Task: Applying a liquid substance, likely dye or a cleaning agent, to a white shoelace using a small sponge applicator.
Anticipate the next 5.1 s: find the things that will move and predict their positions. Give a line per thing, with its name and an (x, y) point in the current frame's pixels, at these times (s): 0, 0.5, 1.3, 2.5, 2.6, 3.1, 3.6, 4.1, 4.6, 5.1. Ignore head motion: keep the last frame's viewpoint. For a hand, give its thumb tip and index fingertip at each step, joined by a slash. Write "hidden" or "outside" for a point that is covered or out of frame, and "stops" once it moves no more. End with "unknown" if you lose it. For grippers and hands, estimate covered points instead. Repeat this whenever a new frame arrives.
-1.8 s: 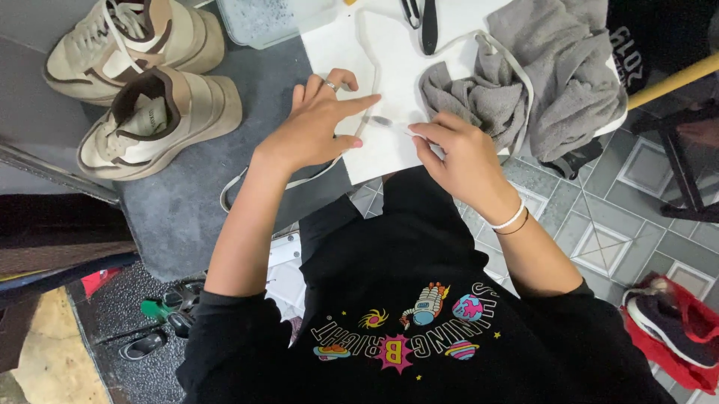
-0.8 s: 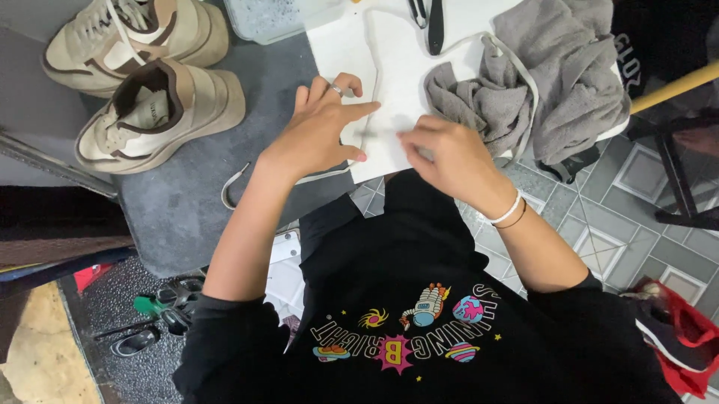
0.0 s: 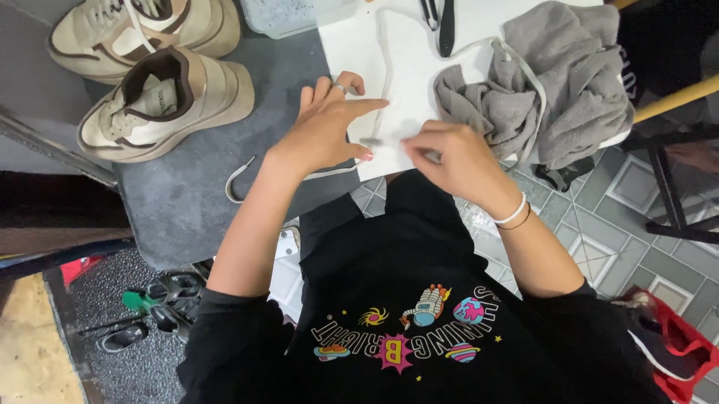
clear-handled toothbrush: (398, 144) (408, 120) (400, 135) (405, 137) (409, 126) (409, 117) (409, 130) (410, 127) (411, 126) (377, 24)
right hand: (407, 152)/(402, 150) (418, 128)/(410, 126) (407, 143)/(402, 143) (413, 142)/(409, 151) (417, 130)/(413, 138) (419, 124)/(416, 129) (420, 133)/(416, 143) (420, 133)/(417, 142) (420, 134)/(417, 138) (381, 31)/(373, 28)

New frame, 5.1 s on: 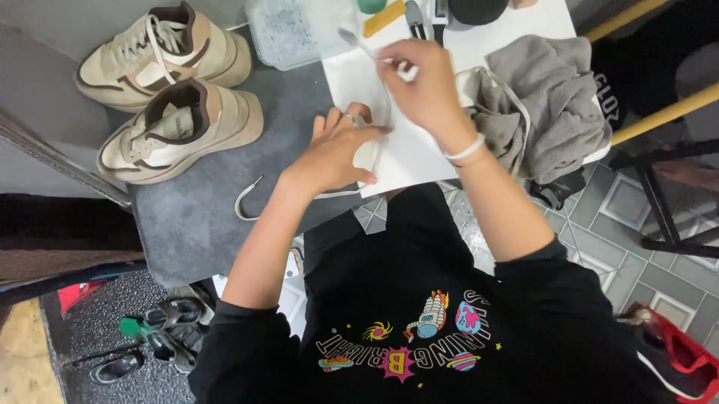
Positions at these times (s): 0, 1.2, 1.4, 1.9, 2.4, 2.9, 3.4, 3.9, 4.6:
clear-handled toothbrush: (377, 56) (294, 93) stops
white shoelace: (386, 122) (390, 105) (389, 116) (390, 113) (384, 120) (383, 130) (381, 119) (381, 120) (373, 121)
left hand: (371, 182)/(392, 135) (376, 177)/(376, 134) (374, 176)/(388, 113) (348, 108)/(395, 97) (359, 108)/(379, 94) (348, 115)/(378, 112) (363, 127)/(379, 119) (346, 122)/(376, 103) (354, 108)/(357, 117)
right hand: (381, 62)/(374, 59) (299, 84)/(308, 89) (425, 93)/(435, 81) (414, 113)/(402, 99) (408, 122)/(388, 111) (399, 128)/(386, 121) (463, 93)/(449, 79) (427, 108)/(413, 96) (395, 143)/(375, 142)

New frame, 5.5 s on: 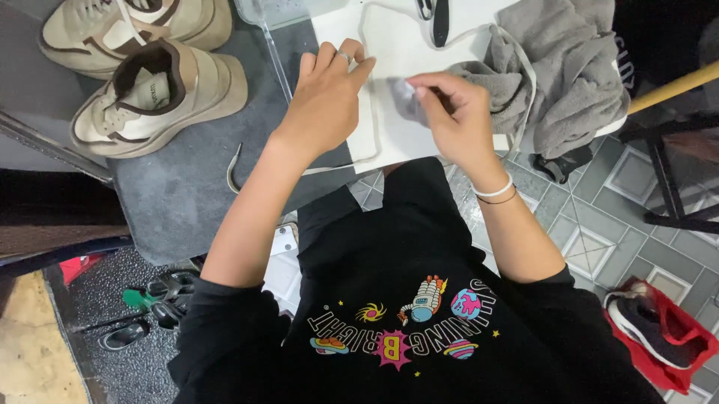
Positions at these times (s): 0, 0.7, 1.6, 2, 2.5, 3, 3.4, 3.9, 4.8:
gray towel: (532, 81) (533, 80) (528, 78) (530, 81) (528, 80) (541, 74) (542, 77) (535, 76) (545, 74)
left hand: (332, 93)/(368, 60) (330, 75)/(379, 72) (331, 65)/(375, 63) (328, 78)/(377, 62) (329, 75)/(378, 62) (326, 83)/(373, 56) (362, 121)/(374, 92) (372, 154)/(371, 134) (375, 157)/(375, 132)
right hand: (421, 87)/(406, 83) (401, 86)/(387, 85) (386, 144)/(366, 148) (401, 91)/(387, 88) (392, 132)/(372, 133) (449, 61)/(435, 53) (462, 60)/(455, 50) (458, 84)/(445, 68) (464, 78)/(452, 64)

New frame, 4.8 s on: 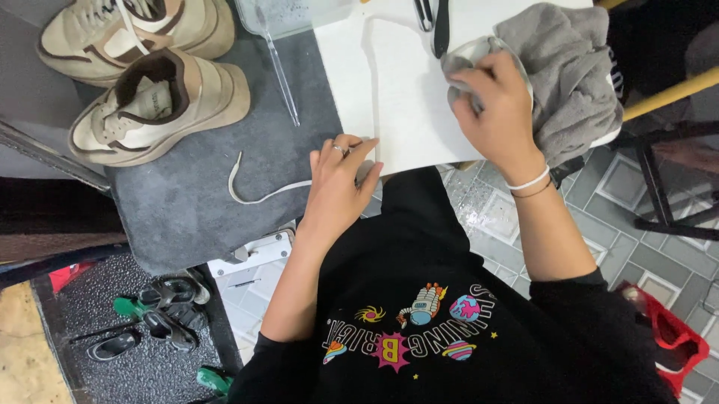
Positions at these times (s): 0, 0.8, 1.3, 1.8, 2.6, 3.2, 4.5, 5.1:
clear-handled toothbrush: (282, 79) (282, 79) (282, 79) (290, 74) (443, 85) (418, 123) (410, 118) (409, 125)
white shoelace: (375, 100) (375, 99) (370, 134) (362, 87) (390, 95) (383, 96) (379, 92) (377, 91)
left hand: (377, 165)/(378, 142) (381, 169)/(379, 145) (353, 182)/(354, 165) (352, 195)/(354, 178) (382, 154)/(389, 127) (382, 157)/(384, 108) (379, 159)/(381, 98) (380, 158)/(379, 96)
right hand: (465, 90)/(453, 76) (451, 91)/(437, 93) (337, 69)/(328, 58) (281, 63)/(282, 44) (453, 97)/(447, 85) (433, 127)/(425, 129) (420, 128)/(414, 129) (414, 130)/(418, 141)

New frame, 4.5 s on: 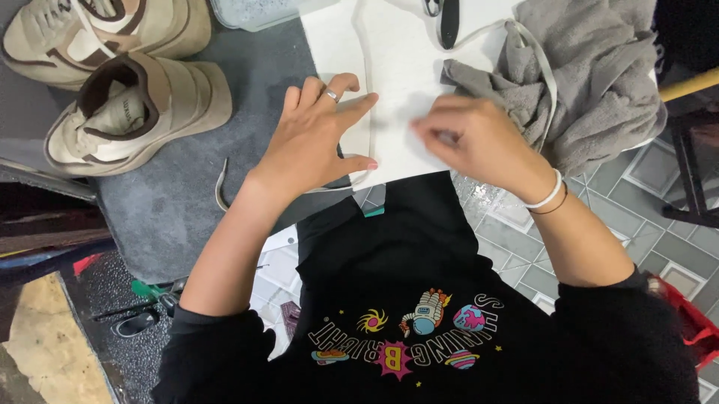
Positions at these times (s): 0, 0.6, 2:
right hand: (419, 136)/(412, 136) (411, 139)/(416, 150) (418, 132)/(410, 124)

